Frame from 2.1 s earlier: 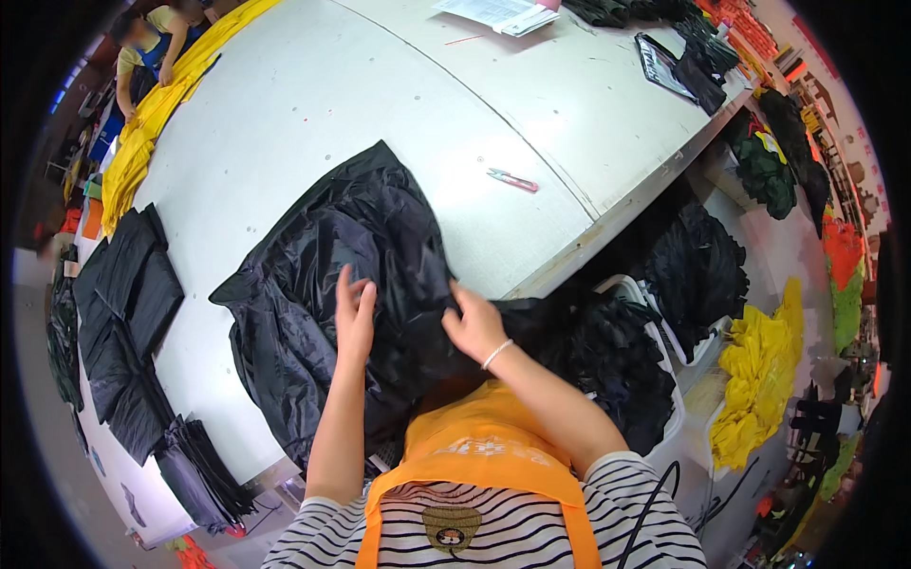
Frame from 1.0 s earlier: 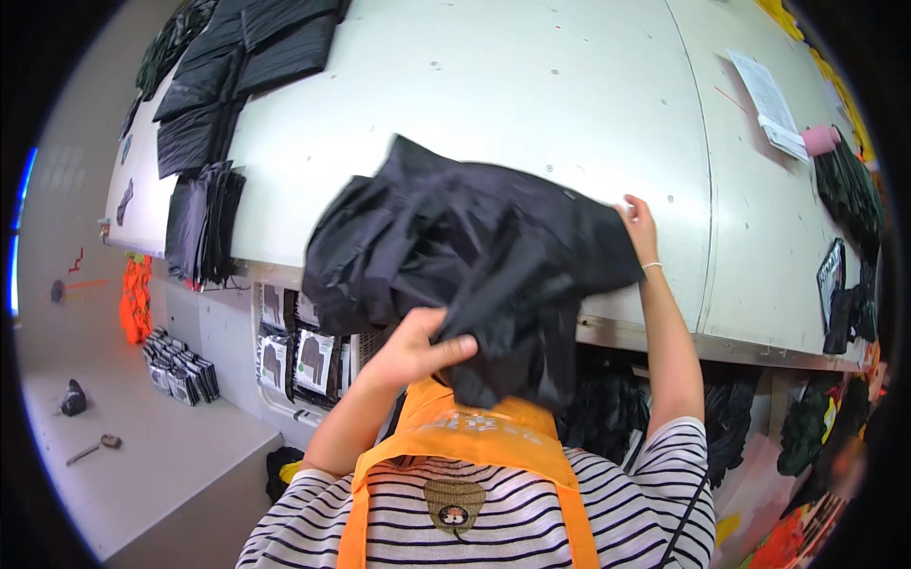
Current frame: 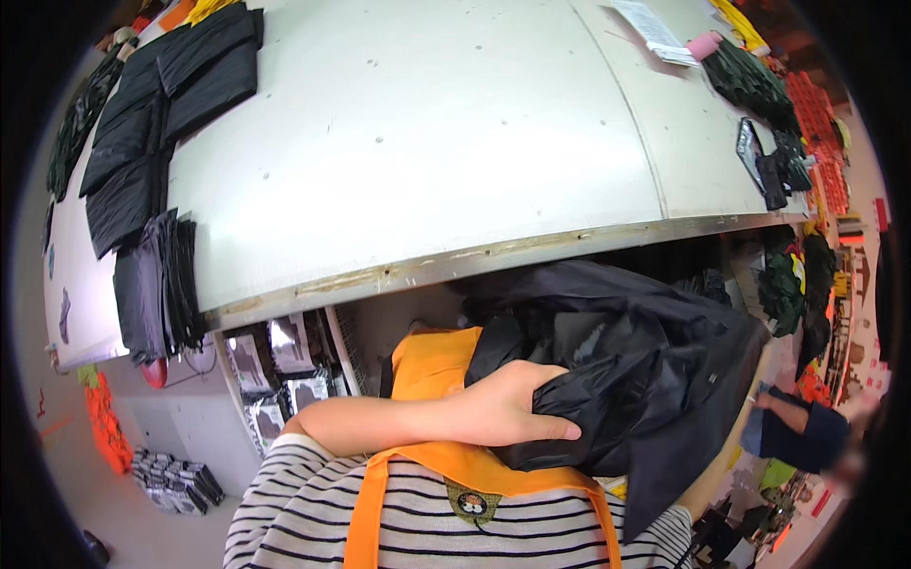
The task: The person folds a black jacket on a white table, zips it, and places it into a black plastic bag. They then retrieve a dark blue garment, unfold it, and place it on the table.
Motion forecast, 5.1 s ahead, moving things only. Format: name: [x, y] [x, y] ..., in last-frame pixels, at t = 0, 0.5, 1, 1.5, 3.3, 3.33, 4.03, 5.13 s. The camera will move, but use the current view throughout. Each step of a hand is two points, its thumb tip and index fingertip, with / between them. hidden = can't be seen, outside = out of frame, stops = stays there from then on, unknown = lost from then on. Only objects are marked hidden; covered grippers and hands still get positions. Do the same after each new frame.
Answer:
black jacket: [626, 377] [515, 81] [465, 124] [430, 131] [354, 95] [355, 93] [355, 90] [378, 88]
small red thread snips: hidden hidden hidden hidden [335, 36] [335, 34] [342, 21] [355, 21]
left hand: [579, 438]/[575, 411] outside [405, 118]/[377, 87] [376, 149]/[361, 129] [321, 47]/[326, 47] [322, 46]/[328, 46] [330, 48]/[334, 46] [319, 49]/[322, 47]

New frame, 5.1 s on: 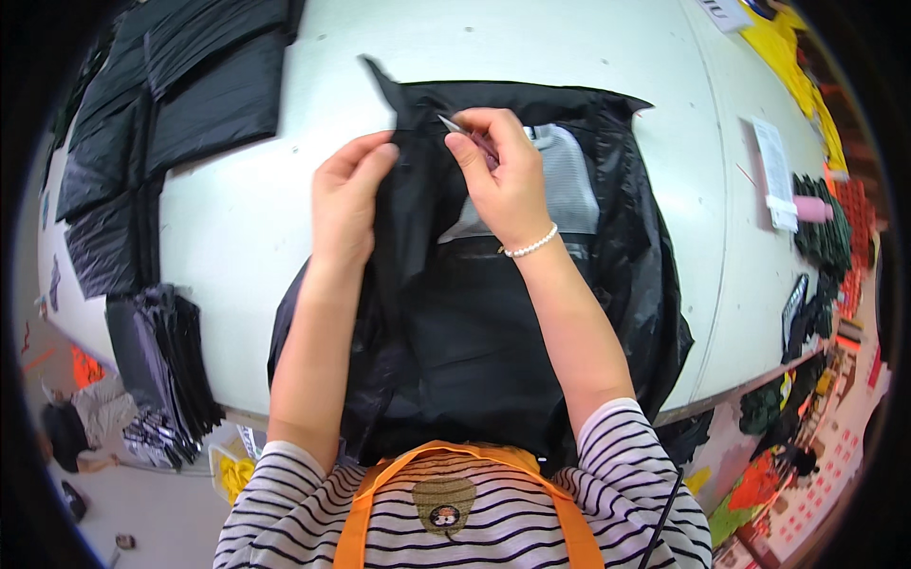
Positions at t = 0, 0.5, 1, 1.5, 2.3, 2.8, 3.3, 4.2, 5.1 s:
black jacket: [477, 284] [494, 286] [479, 293] [484, 298] [480, 293] [479, 291] [478, 291] [457, 302] [487, 262]
small red thread snips: [471, 138] [622, 174] [600, 241] [642, 225] [594, 182] [579, 169] [588, 158] hidden [705, 260]
left hand: [386, 149]/[391, 134] [519, 152]/[517, 128] [513, 152]/[508, 166] [529, 161]/[532, 176] [541, 187]/[535, 142] [545, 183]/[546, 150] [532, 187]/[539, 154] [365, 408]/[335, 374] [314, 383]/[275, 375]
right hand: [455, 141]/[474, 127] [611, 179]/[619, 159] [578, 238]/[569, 239] [599, 225]/[596, 216] [582, 189]/[586, 170] [570, 179]/[578, 157] [581, 168]/[588, 148] [615, 387]/[620, 359] [699, 254]/[688, 236]

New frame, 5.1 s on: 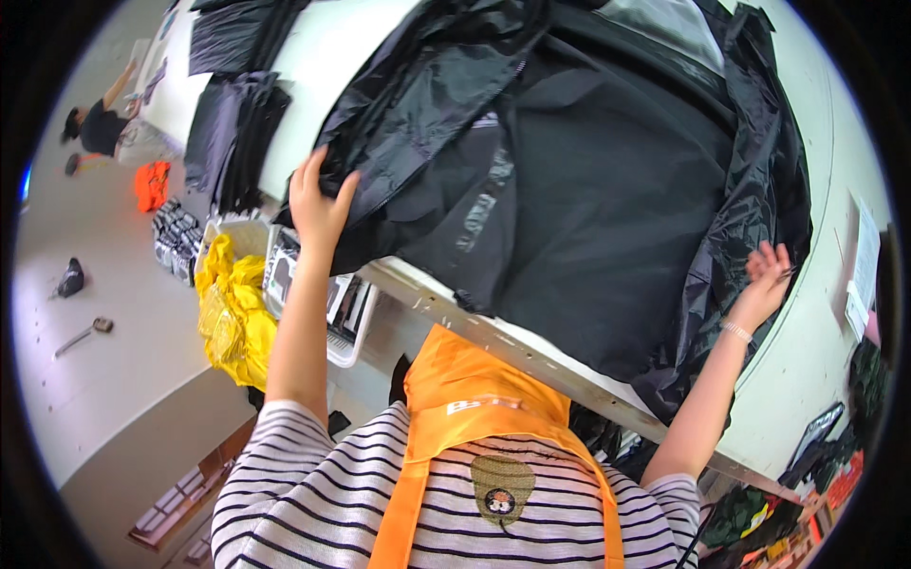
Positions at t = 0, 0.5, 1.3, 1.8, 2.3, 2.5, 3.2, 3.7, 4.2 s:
black jacket: [576, 164] [535, 183] [594, 210] [596, 213] [572, 215] [578, 210] [583, 238] [582, 237] [558, 180]
small red thread snips: [781, 273] [565, 311] [617, 324] [632, 323] [646, 322] [640, 319] [584, 376] [590, 420] [405, 305]
left hand: [362, 176]/[332, 149] [295, 228]/[297, 234] [449, 345]/[454, 360] [458, 319]/[486, 339] [339, 286]/[349, 277] [341, 280]/[355, 270] [353, 270]/[368, 262] [328, 287]/[341, 287] [257, 166]/[256, 167]
right hand: [778, 260]/[773, 243] [567, 309]/[580, 290] [603, 312]/[587, 298] [634, 300]/[603, 285] [634, 301]/[635, 312] [622, 301]/[605, 300] [551, 382]/[564, 365] [588, 427]/[588, 425] [401, 310]/[403, 299]

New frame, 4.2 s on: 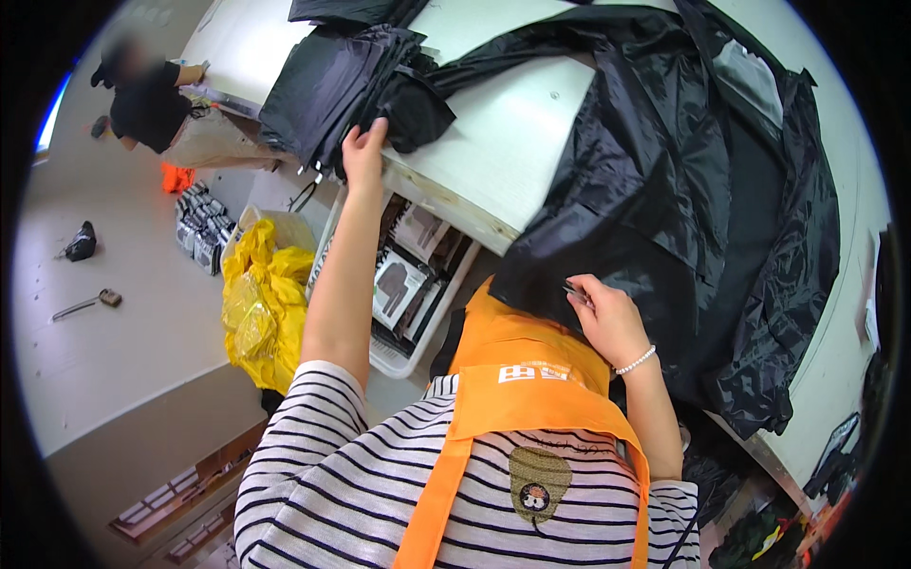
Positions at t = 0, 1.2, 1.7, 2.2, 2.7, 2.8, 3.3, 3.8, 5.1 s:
black jacket: [690, 199] [689, 193] [686, 190] [684, 169] [687, 174] [673, 169] [667, 165] [668, 164] [659, 169]
small red thread snips: [578, 294] [545, 197] [529, 173] [519, 154] [509, 136] [506, 132] [499, 162] [520, 162] [507, 173]
left hand: [382, 125]/[366, 131] [508, 176]/[514, 180] [493, 166]/[499, 171] [492, 175]/[491, 159] [477, 168]/[484, 167] [466, 161]/[475, 162] [472, 156]/[481, 160] [474, 162]/[483, 161] [480, 170]/[490, 168]
right hand: [574, 298]/[574, 288] [520, 197]/[528, 173] [512, 159]/[516, 155] [518, 147]/[521, 148] [488, 149]/[495, 147] [485, 139]/[496, 132] [485, 163]/[498, 153] [496, 164]/[508, 156] [496, 176]/[510, 165]

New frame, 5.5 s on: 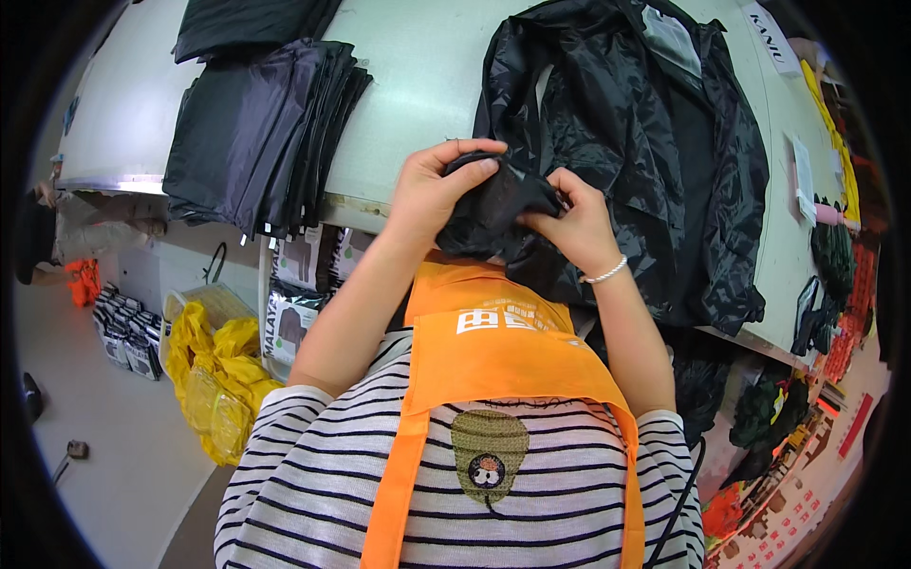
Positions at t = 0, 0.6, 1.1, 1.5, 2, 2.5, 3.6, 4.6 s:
black jacket: [626, 142] [644, 153] [636, 162] [633, 166] [618, 157] [605, 153] [649, 205] [687, 222]
small red thread snips: [554, 202] [596, 224] [629, 243] [608, 243] [620, 231] hidden hidden [743, 303]
left hand: [494, 170]/[498, 151] [516, 220]/[505, 183] [488, 249]/[473, 232] [411, 201]/[400, 208] [426, 183]/[419, 178] [394, 212]/[388, 186] [477, 285]/[493, 244] [687, 283]/[674, 275]
right hand: [528, 215]/[544, 194] [575, 163]/[589, 162] [595, 221]/[608, 216] [586, 233]/[599, 221] [581, 223]/[599, 206] [588, 226]/[590, 206] [676, 299]/[675, 296] [740, 297]/[738, 292]

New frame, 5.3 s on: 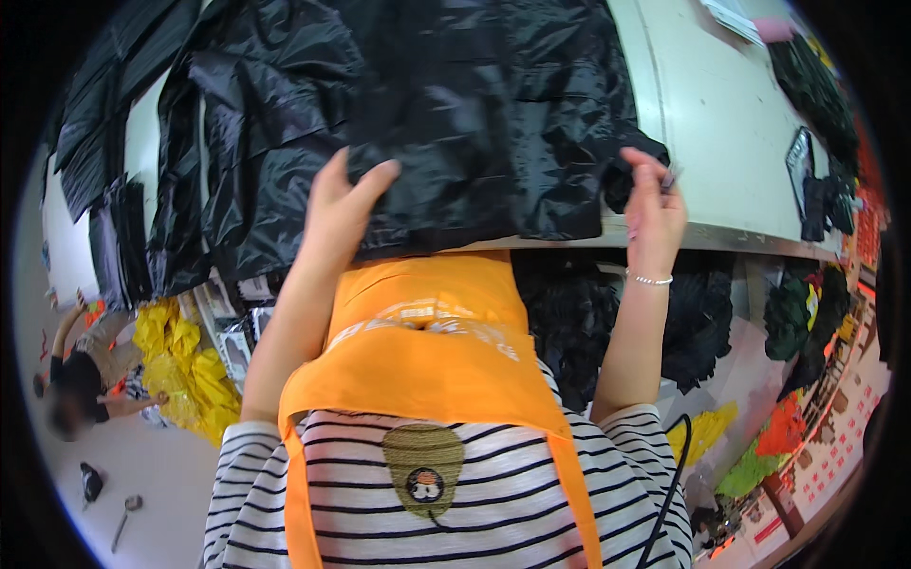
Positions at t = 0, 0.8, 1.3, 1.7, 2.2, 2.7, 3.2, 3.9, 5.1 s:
black jacket: [406, 114] [388, 76] [373, 73] [376, 66] [374, 73] [384, 70] [374, 77] [415, 64] [399, 68]
small red thread snips: [668, 179] hidden hidden [591, 139] [595, 153] [582, 137] [588, 153] hidden [656, 255]
left hand: [390, 164]/[390, 151] [528, 131]/[518, 102] [496, 138]/[511, 124] [528, 130]/[533, 119] [533, 135]/[530, 131] [550, 142]/[547, 140] [534, 78]/[535, 80] [579, 191]/[551, 183] [536, 169]/[552, 163]
right hand: [641, 166]/[634, 157] [594, 194]/[588, 174] [557, 150]/[568, 111] [560, 127]/[569, 120] [587, 153]/[598, 140] [567, 141]/[584, 129] [546, 178]/[559, 140] [642, 117]/[641, 122] [626, 244]/[642, 238]

